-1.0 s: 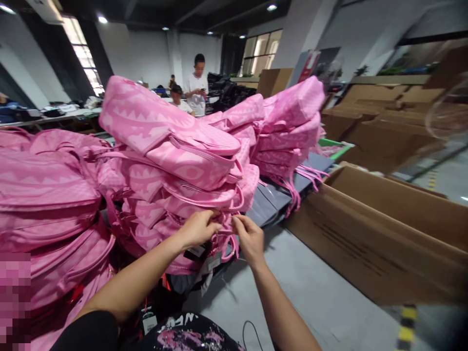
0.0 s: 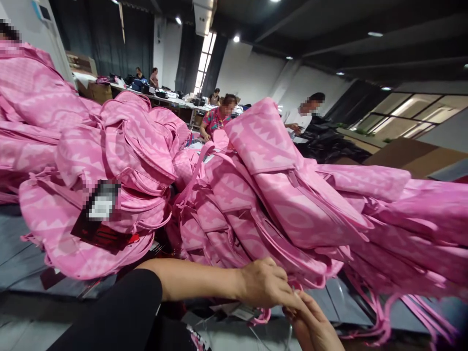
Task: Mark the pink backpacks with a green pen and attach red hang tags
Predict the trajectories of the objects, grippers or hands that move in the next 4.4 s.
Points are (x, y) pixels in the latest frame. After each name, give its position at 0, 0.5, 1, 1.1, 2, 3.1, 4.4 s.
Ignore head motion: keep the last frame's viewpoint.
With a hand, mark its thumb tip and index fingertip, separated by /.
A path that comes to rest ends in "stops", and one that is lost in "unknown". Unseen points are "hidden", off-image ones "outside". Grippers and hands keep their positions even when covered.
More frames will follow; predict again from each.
black and red hang tag: (258, 298) (252, 309) (253, 311) (255, 312) hidden hidden (281, 320)
left hand: (293, 302)/(294, 309) (286, 289)/(284, 290) (281, 288)/(279, 286) (282, 287)/(279, 286) (287, 288)/(282, 283) (294, 295)/(291, 296) (294, 297)/(295, 301)

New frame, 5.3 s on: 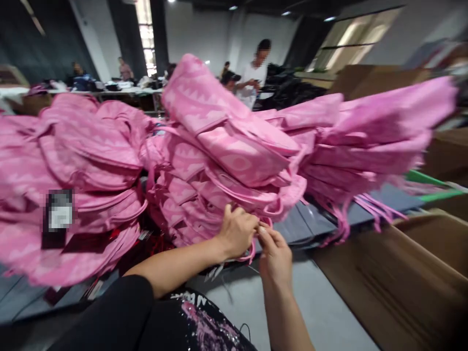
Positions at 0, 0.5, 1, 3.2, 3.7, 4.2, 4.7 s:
black and red hang tag: hidden hidden hidden (163, 225) (204, 222) (252, 217) (244, 212)
left hand: (255, 230)/(256, 230) (253, 228)/(253, 226) (247, 222)/(245, 223) (158, 217)/(163, 218) (249, 179)/(249, 183) (277, 187)/(277, 185) (265, 195)/(273, 191)
right hand: (259, 229)/(261, 231) (252, 227)/(258, 228) (243, 225)/(252, 227) (178, 219)/(177, 222) (275, 184)/(268, 183) (301, 188)/(292, 189) (294, 203)/(292, 201)

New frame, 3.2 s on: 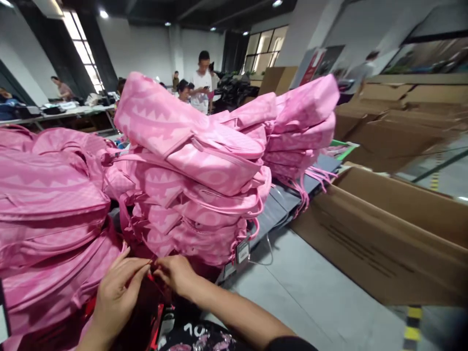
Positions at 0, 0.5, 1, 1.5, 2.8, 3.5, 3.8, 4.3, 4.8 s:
black and red hang tag: (152, 275) (198, 254) (245, 232) (235, 229) (262, 233) (261, 234) (260, 234) (260, 229) (258, 227)
left hand: (143, 269)/(150, 268) (230, 194)/(231, 197) (259, 196)/(257, 193) (250, 206)/(256, 199) (251, 204)/(251, 204) (250, 206)/(252, 206) (247, 209)/(251, 208) (252, 202)/(251, 198) (250, 203)/(250, 200)
right hand: (168, 258)/(168, 260) (255, 191)/(247, 191) (278, 190)/(269, 192) (278, 209)/(274, 203) (259, 199)/(257, 201) (255, 200)/(254, 204) (255, 202)/(254, 208) (252, 203)/(255, 200) (251, 201)/(253, 199)

